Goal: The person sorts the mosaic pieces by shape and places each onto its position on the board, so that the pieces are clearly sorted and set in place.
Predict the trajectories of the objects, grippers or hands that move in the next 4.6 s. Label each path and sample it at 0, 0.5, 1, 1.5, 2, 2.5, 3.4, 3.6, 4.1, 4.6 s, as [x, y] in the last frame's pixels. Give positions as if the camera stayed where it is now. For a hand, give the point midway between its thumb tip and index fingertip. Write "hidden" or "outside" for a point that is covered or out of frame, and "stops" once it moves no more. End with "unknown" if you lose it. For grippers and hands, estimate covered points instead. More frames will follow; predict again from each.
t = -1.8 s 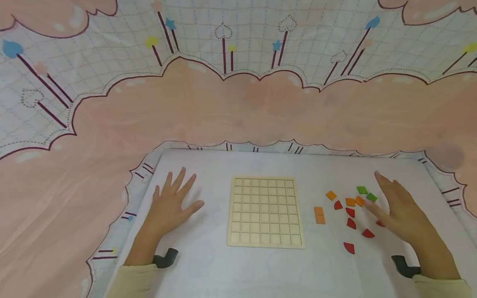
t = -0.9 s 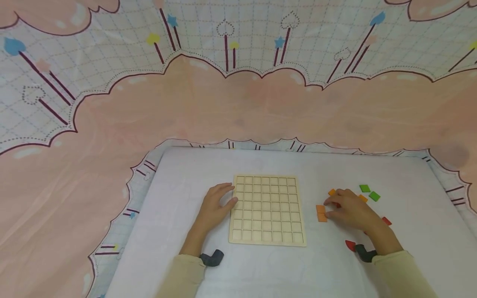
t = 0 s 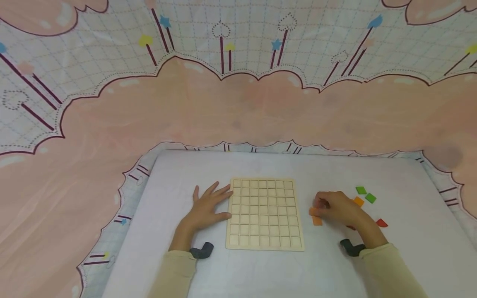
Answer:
wooden grid board: [265, 214] [272, 213] stops
light orange square tile: [314, 212] [296, 199] [272, 193] [250, 194] [246, 198] stops
right hand: [309, 210] [292, 197] [268, 191] [247, 191] [242, 195] [242, 198] [248, 195] [265, 194] [309, 205] [313, 217]

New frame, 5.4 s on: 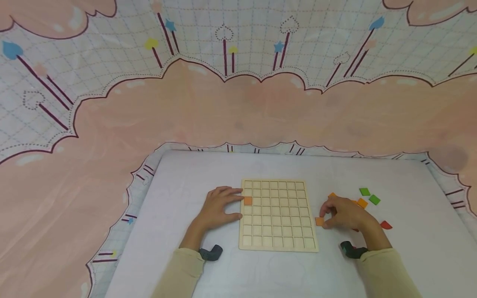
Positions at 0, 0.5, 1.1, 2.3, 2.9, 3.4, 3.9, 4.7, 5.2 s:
light orange square tile: [320, 222] [320, 219] [320, 216] [300, 204] [281, 201] [263, 194] [259, 197] [257, 201] [257, 201]
right hand: [317, 222] [316, 220] [317, 218] [296, 202] [277, 198] [258, 193] [255, 194] [254, 197] [254, 198]

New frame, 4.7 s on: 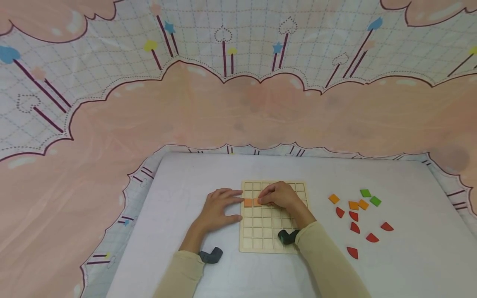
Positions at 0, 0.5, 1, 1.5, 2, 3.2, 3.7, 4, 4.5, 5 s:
yellow-orange square tile: [334, 199] [334, 199] [334, 199] [334, 199] hidden [333, 198] [333, 198] [333, 197] [324, 195] [306, 195]
right hand: [254, 199] [254, 200] [254, 201] [257, 199] [287, 192] [327, 198] [327, 198] [327, 197] [319, 195] [299, 193]

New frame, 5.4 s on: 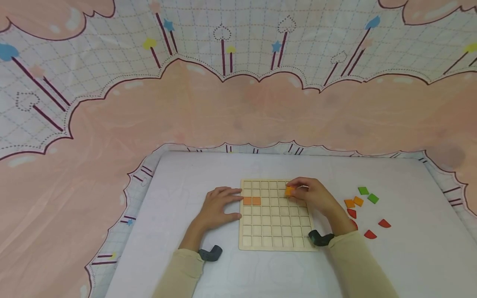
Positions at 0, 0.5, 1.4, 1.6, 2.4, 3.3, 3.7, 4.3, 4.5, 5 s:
yellow-orange square tile: [289, 191] [269, 194] [265, 200] stops
right hand: [284, 190] [264, 191] [261, 198] [261, 199] [261, 201] [267, 196] [294, 187] [344, 185] [355, 187] [361, 194]

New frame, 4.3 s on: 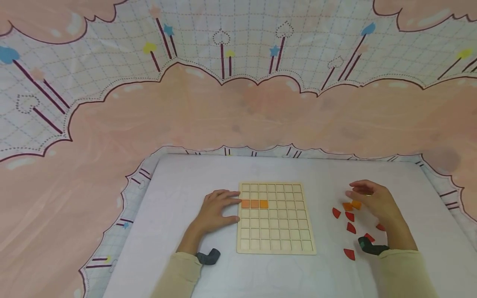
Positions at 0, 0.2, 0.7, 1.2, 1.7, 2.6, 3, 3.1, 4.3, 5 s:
green square tile: [370, 200] [369, 200] [369, 200] [366, 203] [363, 207] [360, 201] [343, 198] [339, 196] [282, 197] [275, 201]
right hand: [342, 188] [352, 190] [359, 196] [353, 200] [356, 206] [354, 202] [338, 196] [334, 195] [280, 195] [273, 198]

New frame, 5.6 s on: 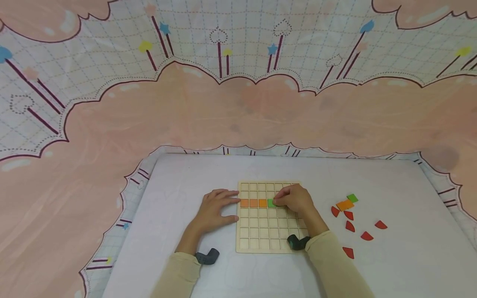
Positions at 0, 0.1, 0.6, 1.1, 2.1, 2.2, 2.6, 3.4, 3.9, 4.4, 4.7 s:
right hand: [270, 201] [270, 201] [269, 201] [269, 202] [290, 197] [297, 195] [324, 195] [345, 198] stops

